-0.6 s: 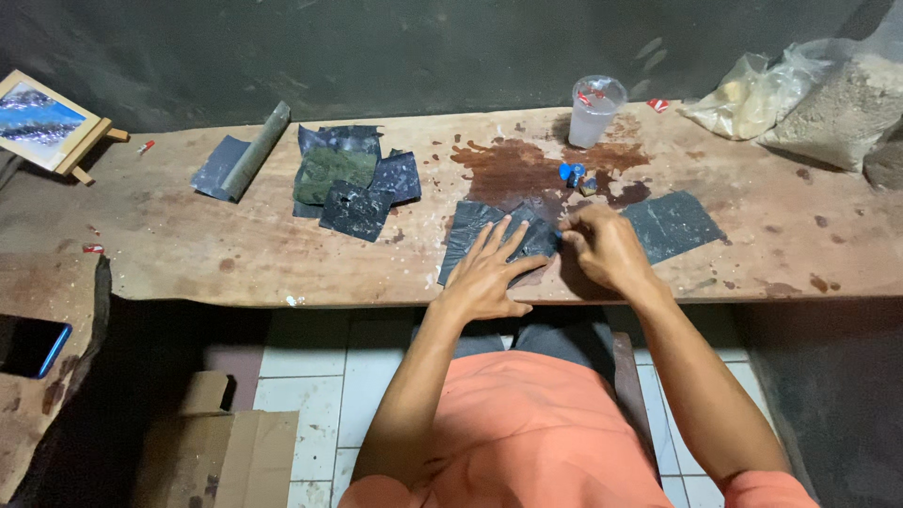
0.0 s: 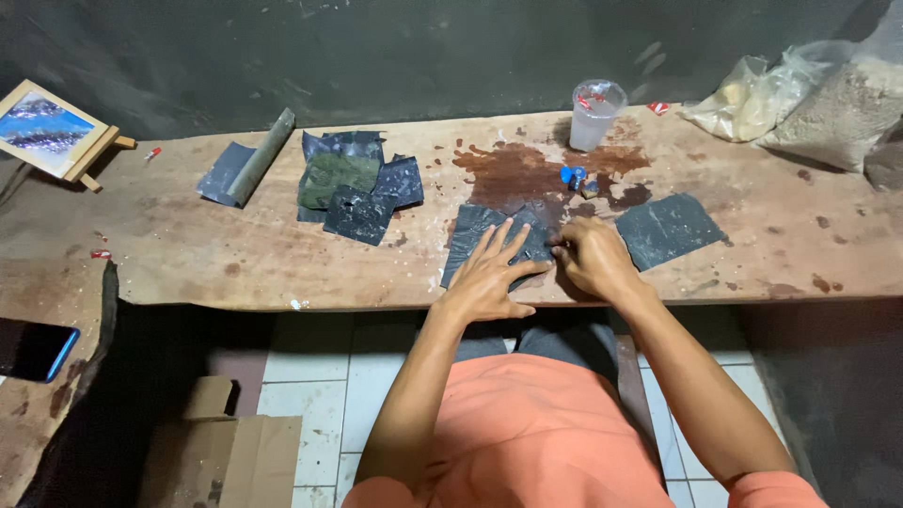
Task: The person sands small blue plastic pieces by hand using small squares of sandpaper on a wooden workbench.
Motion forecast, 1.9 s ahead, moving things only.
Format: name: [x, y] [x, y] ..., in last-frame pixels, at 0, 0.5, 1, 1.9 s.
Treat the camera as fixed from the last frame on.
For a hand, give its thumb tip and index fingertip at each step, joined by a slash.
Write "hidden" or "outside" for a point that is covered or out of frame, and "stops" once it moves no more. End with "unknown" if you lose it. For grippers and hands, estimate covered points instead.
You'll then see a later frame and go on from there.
small blue plastic piece: [550, 246] [546, 232] [545, 235] [538, 226]
right hand: [559, 253]/[558, 247] [552, 234]/[550, 226] [571, 231]/[561, 225] [545, 239]/[545, 234]

